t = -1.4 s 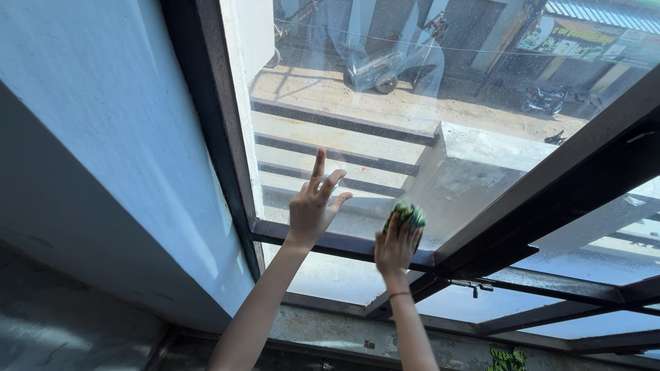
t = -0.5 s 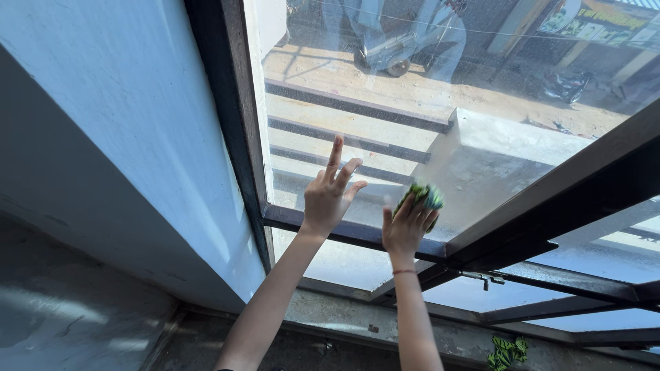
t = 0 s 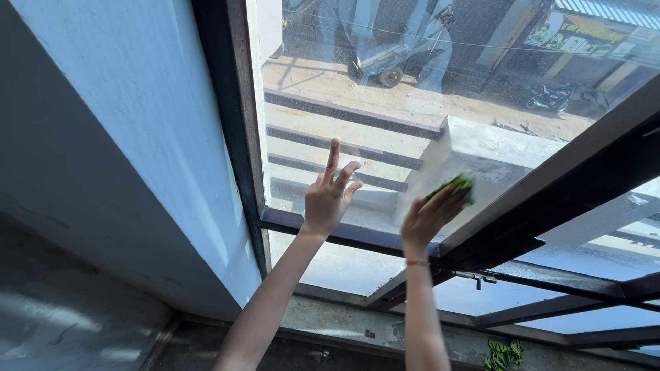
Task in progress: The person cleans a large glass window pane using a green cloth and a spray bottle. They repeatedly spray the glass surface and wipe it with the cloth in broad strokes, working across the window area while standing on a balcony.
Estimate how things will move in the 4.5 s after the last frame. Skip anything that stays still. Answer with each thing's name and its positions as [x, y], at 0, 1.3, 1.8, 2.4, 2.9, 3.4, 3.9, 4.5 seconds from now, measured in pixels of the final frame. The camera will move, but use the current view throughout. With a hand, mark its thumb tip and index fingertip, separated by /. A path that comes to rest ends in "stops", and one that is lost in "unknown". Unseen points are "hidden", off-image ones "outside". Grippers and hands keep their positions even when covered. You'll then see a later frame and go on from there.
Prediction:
green patterned cloth: [454, 192] [446, 229] [440, 229] [454, 186] [545, 138] [433, 237] [505, 161] [488, 179]
small clear spray bottle: [340, 183] hidden [440, 183] [352, 171] [345, 179] [345, 181] [347, 181] [347, 172]
left hand: [362, 188]/[357, 161] [484, 206]/[477, 173] [474, 202]/[465, 158] [371, 183]/[364, 158] stops
right hand: [420, 199]/[455, 186] [400, 238]/[433, 221] [401, 238]/[435, 222] [418, 199]/[448, 174] [484, 155]/[536, 133] [399, 248]/[433, 231] [466, 178]/[502, 146] [453, 193]/[481, 171]

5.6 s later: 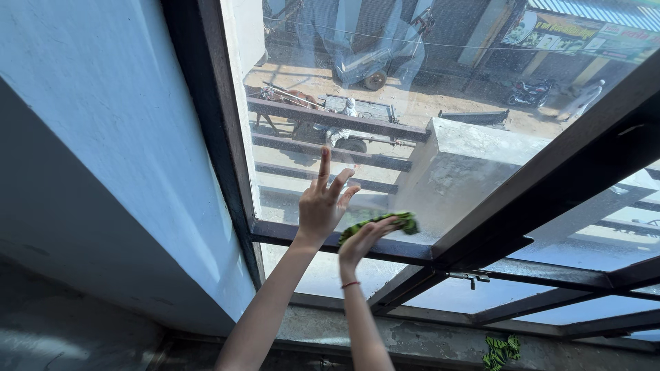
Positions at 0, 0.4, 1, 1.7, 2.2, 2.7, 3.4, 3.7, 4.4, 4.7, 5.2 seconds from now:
green patterned cloth: [384, 226] [490, 129] [406, 203] [393, 225] [392, 226] [482, 149] [391, 190] [375, 222] [498, 73] [453, 154] [369, 227]
small clear spray bottle: [335, 189] [335, 189] [336, 190] [413, 168] [321, 192] [315, 201] stops
left hand: [359, 191]/[349, 168] [359, 189]/[350, 168] [358, 189]/[349, 169] [449, 176]/[430, 140] [340, 197]/[326, 173] [337, 204]/[323, 179] stops
right hand: [372, 228]/[398, 219] [451, 155]/[477, 112] [372, 209]/[400, 192] [358, 234]/[383, 216] [360, 234]/[385, 216] [448, 162]/[478, 128] [358, 202]/[383, 178] [345, 237]/[372, 216] [449, 105]/[495, 66] [420, 171]/[452, 146] [339, 242]/[369, 218]

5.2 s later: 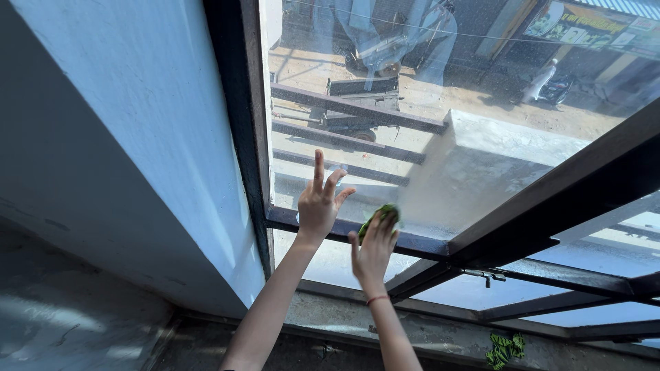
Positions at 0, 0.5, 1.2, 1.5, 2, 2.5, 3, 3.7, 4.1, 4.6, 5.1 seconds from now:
green patterned cloth: [383, 220] [386, 198] [424, 125] [384, 186] [365, 226] [436, 70] [391, 142] [357, 222] [409, 112] [431, 183] [487, 165]
left hand: [355, 192]/[341, 169] [355, 192]/[341, 169] [353, 192]/[339, 171] [353, 191]/[340, 170] [355, 193]/[341, 170] [352, 192]/[340, 172] [345, 192]/[341, 175] [341, 193]/[340, 178] [339, 196]/[344, 182] stops
right hand: [351, 233]/[383, 211] [352, 214]/[385, 185] [379, 140]/[406, 109] [354, 196]/[372, 175] [341, 244]/[353, 220] [389, 104]/[424, 60] [360, 154]/[378, 129] [333, 235]/[346, 213] [378, 130]/[397, 99] [404, 193]/[422, 172] [453, 172]/[490, 160]

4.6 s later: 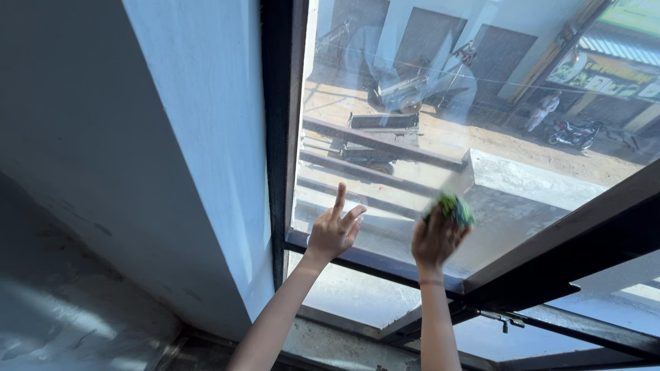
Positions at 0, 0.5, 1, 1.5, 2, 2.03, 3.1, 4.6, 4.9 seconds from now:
green patterned cloth: [450, 213] [508, 201] [455, 80] [458, 142] [453, 158] [453, 158] [378, 211] [403, 205] [409, 235]
small clear spray bottle: [351, 221] [349, 218] [351, 222] [347, 222] [380, 155] [380, 155] [321, 207] stops
left hand: [356, 220]/[362, 207] [358, 219]/[362, 206] [359, 219]/[361, 208] [368, 215]/[360, 200] [418, 153]/[390, 126] [417, 155]/[390, 127] [316, 215]/[328, 194] stops
right hand: [421, 221]/[441, 202] [473, 204]/[511, 196] [414, 110]/[434, 76] [419, 160]/[446, 136] [416, 174]/[444, 152] [416, 175]/[443, 152] [357, 217]/[365, 201] [376, 212]/[391, 195] [386, 242]/[401, 225]

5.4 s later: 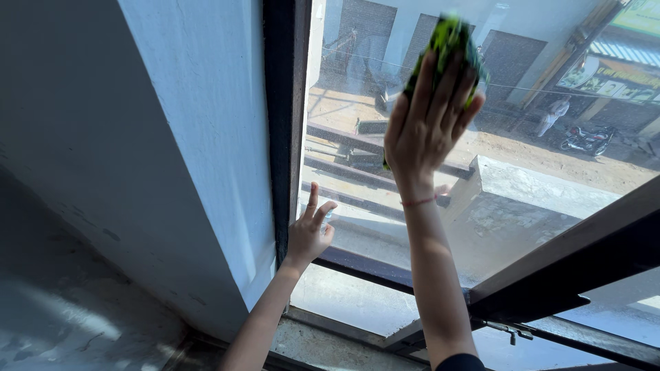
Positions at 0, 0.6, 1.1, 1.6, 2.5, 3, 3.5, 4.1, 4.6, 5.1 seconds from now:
green patterned cloth: [443, 72] [369, 154] [348, 201] [356, 237] [475, 151] [370, 110] [365, 233] [417, 199] [494, 115] [335, 91]
small clear spray bottle: [324, 221] [323, 219] [322, 223] [322, 229] [324, 249] [320, 247] [322, 246] [324, 247] stops
left hand: [323, 223]/[333, 205] [321, 222]/[333, 203] [317, 224]/[334, 199] [315, 236]/[329, 215] [326, 249]/[327, 233] [326, 248]/[324, 233] [325, 247]/[325, 232] [326, 248]/[327, 231] stops
right hand: [406, 94]/[434, 60] [345, 172]/[350, 148] [338, 215]/[337, 200] [336, 260]/[341, 238] [441, 156]/[482, 138] [338, 132]/[356, 104] [347, 245]/[354, 224] [396, 197]/[426, 188] [461, 121]/[510, 103] [315, 119]/[323, 89]

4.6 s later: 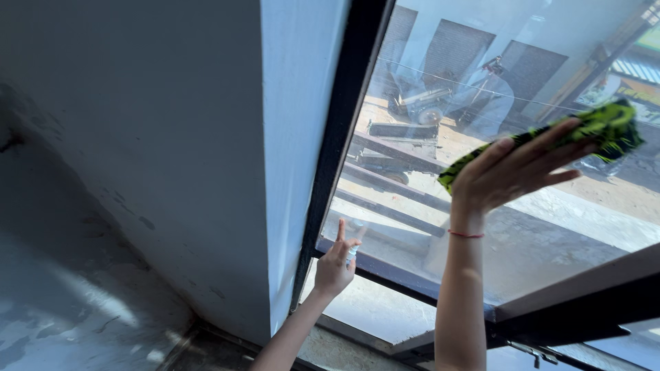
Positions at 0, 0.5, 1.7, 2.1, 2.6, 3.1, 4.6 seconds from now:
green patterned cloth: [552, 139] [383, 99] [515, 182] [509, 187] [503, 187] [491, 188] [341, 207]
small clear spray bottle: [351, 255] [351, 254] [366, 151] [373, 167] [383, 182] [359, 239] [333, 273]
left hand: [350, 256]/[354, 242] [351, 256]/[355, 241] [408, 141]/[371, 119] [411, 162]/[381, 133] [414, 189]/[390, 159] [361, 232]/[370, 220] [339, 270]/[336, 252]
right hand: [515, 142]/[571, 128] [359, 126]/[371, 97] [485, 190]/[521, 168] [478, 193]/[514, 172] [473, 195]/[507, 175] [466, 192]/[502, 173] [333, 232]/[336, 213]

